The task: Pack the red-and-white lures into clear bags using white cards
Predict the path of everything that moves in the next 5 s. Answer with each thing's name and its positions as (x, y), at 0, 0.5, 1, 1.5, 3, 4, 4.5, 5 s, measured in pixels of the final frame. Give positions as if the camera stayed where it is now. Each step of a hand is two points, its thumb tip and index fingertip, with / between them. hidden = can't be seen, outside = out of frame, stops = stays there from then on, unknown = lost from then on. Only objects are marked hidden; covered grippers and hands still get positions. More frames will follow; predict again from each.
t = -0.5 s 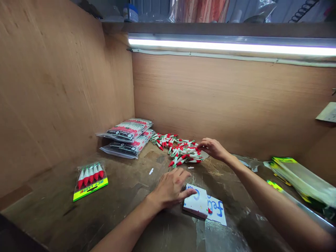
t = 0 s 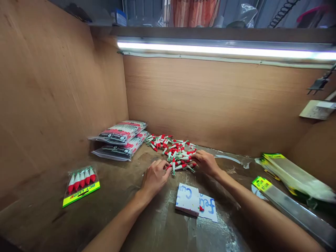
white card sleeve with blue lettering: (194, 201) (194, 201) (194, 201) (194, 201) (204, 212) (205, 212) (206, 212) (203, 210)
red-and-white lure: hidden (190, 157) (211, 141) (235, 176) (220, 222) (221, 219) stops
red-and-white lure: hidden hidden (200, 140) (228, 186) (236, 188) (232, 196) (222, 207) (219, 213)
left hand: (170, 167)/(169, 167) (172, 165)/(171, 166) (170, 163)/(170, 160) (178, 170)/(179, 166) (208, 233)/(210, 199) (200, 226)/(208, 196) (201, 226)/(208, 196) (202, 228)/(208, 196)
right hand: (193, 159)/(192, 159) (188, 161)/(185, 160) (216, 145)/(213, 144) (242, 180)/(238, 178) (217, 217)/(213, 219) (245, 207)/(238, 207) (228, 211)/(225, 213) (222, 214)/(217, 214)

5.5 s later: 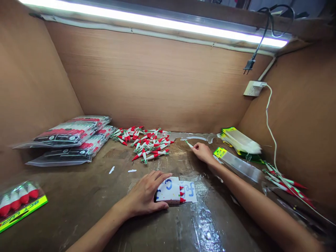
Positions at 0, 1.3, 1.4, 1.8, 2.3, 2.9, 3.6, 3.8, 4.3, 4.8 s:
red-and-white lure: (191, 146) (191, 179) (189, 179) (185, 179) (181, 183) stops
red-and-white lure: hidden hidden hidden hidden hidden (144, 143) (170, 143) (186, 153) (160, 169) (160, 169)
left hand: (166, 208)/(173, 177) (166, 205)/(173, 177) (166, 204)/(173, 177) (167, 203)/(173, 176) (167, 205)/(173, 177) (167, 207)/(170, 176) (167, 209)/(170, 177) (169, 205)/(172, 177) (161, 180)/(163, 170) (137, 159)/(136, 152)
right hand: (190, 148)/(193, 151) (198, 180)/(195, 181) (197, 180)/(194, 181) (188, 180)/(185, 179) (184, 185)/(179, 187) (155, 146)/(154, 147) (184, 143)/(183, 143) (196, 154)/(195, 154) (172, 145)/(171, 144) (167, 147)/(167, 147)

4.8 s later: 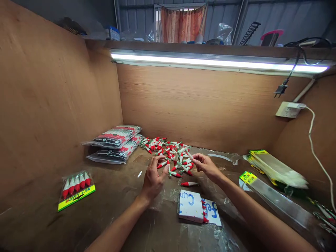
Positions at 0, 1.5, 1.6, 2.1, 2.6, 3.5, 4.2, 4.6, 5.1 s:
white card sleeve with blue lettering: (196, 208) (196, 208) (196, 208) (197, 190) (200, 194) (209, 213) (219, 226) stops
clear bag with yellow header: (273, 198) (273, 198) (273, 198) (273, 198) (273, 198) (272, 190) (260, 165) (210, 177) (186, 193)
red-and-white lure: (205, 213) (205, 213) (205, 213) (203, 196) (206, 202) (214, 225) (214, 225) hidden hidden
red-and-white lure: (204, 207) (204, 207) (204, 207) (202, 190) (205, 196) (214, 218) (214, 218) hidden hidden
red-and-white lure: (203, 202) (203, 202) (203, 202) (202, 185) (205, 191) (214, 211) (214, 211) hidden hidden
red-and-white lure: (191, 157) (209, 181) (214, 183) (220, 177) (212, 186) (213, 205) (213, 205) hidden hidden
red-and-white lure: (163, 165) (166, 189) hidden hidden hidden (170, 186) stops
left hand: (167, 166)/(166, 159) (166, 180)/(172, 177) (181, 197)/(185, 178) (191, 201)/(193, 175) (192, 208)/(196, 180) (197, 224)/(204, 197) (220, 202)/(219, 174) (220, 191)/(212, 192) (196, 202)/(194, 201)
right hand: (193, 159)/(191, 159) (218, 186)/(214, 185) (223, 189)/(219, 187) (231, 183)/(226, 180) (223, 190)/(219, 188) (257, 185)/(260, 186) (260, 170)/(256, 169) (244, 192)/(230, 185) (221, 208)/(217, 207)

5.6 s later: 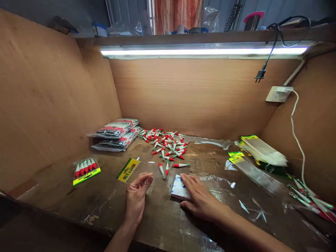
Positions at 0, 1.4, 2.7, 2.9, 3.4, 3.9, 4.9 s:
white card sleeve with blue lettering: (180, 188) (233, 222) (224, 230) (224, 228) (219, 222) (215, 223) (188, 142)
clear bag with yellow header: (138, 176) (174, 203) (185, 196) (185, 194) (186, 194) (187, 189) (201, 162)
left hand: (152, 179)/(150, 175) (185, 230)/(191, 229) (205, 228)/(213, 212) (202, 220)/(204, 205) (209, 226)/(218, 216) (208, 245)/(208, 194) (190, 152)/(191, 136)
right hand: (186, 205)/(181, 176) (252, 245)/(234, 205) outside/(223, 208) outside/(225, 208) (232, 246)/(219, 202) (225, 249)/(217, 209) (229, 175)/(235, 155)

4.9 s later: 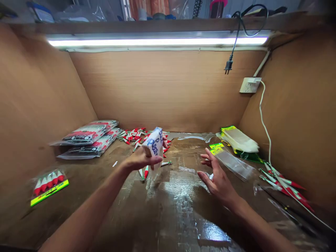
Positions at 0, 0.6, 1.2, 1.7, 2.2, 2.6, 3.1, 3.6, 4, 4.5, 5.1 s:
white card sleeve with blue lettering: (154, 143) (141, 141) (141, 151) (172, 169) (197, 161) (214, 155) stops
clear bag with yellow header: (155, 168) (153, 161) (152, 173) (175, 199) (175, 202) (175, 204) (171, 177) (174, 178) (173, 179) (174, 179) (170, 187)
left hand: (156, 155)/(160, 136) (137, 147)/(148, 128) (136, 159)/(150, 143) (161, 168)/(182, 169) (166, 165)/(180, 158) (167, 163)/(178, 157) (175, 171)/(179, 166) (175, 165)/(177, 165) (176, 167)/(177, 167) (177, 168)/(176, 168) (172, 177)/(172, 164)
right hand: (202, 171)/(208, 150) (200, 172)/(202, 153) (197, 174)/(199, 155) (172, 154)/(171, 151) unknown

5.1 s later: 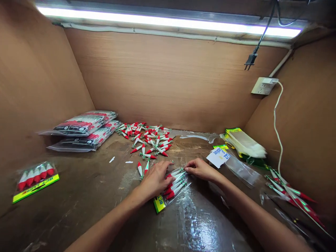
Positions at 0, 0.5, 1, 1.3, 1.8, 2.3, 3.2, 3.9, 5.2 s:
clear bag with yellow header: (172, 189) (173, 188) (174, 188) (174, 187) (174, 186) (174, 187) (173, 187) (172, 190) (174, 198)
left hand: (175, 178)/(176, 165) (173, 191)/(176, 175) (173, 192)/(175, 176) (173, 192)/(175, 175) (174, 193)/(175, 178) (170, 188)/(177, 183) (170, 187)/(174, 184) (170, 185)/(173, 183) (174, 195)/(178, 188)
right hand: (187, 170)/(185, 171) (184, 168)/(179, 168) (184, 170)/(183, 172) (184, 172)/(182, 172) (184, 171)/(182, 171) (193, 176)/(186, 179) (186, 176)/(182, 177) (183, 176)/(185, 181) (185, 172)/(185, 177)

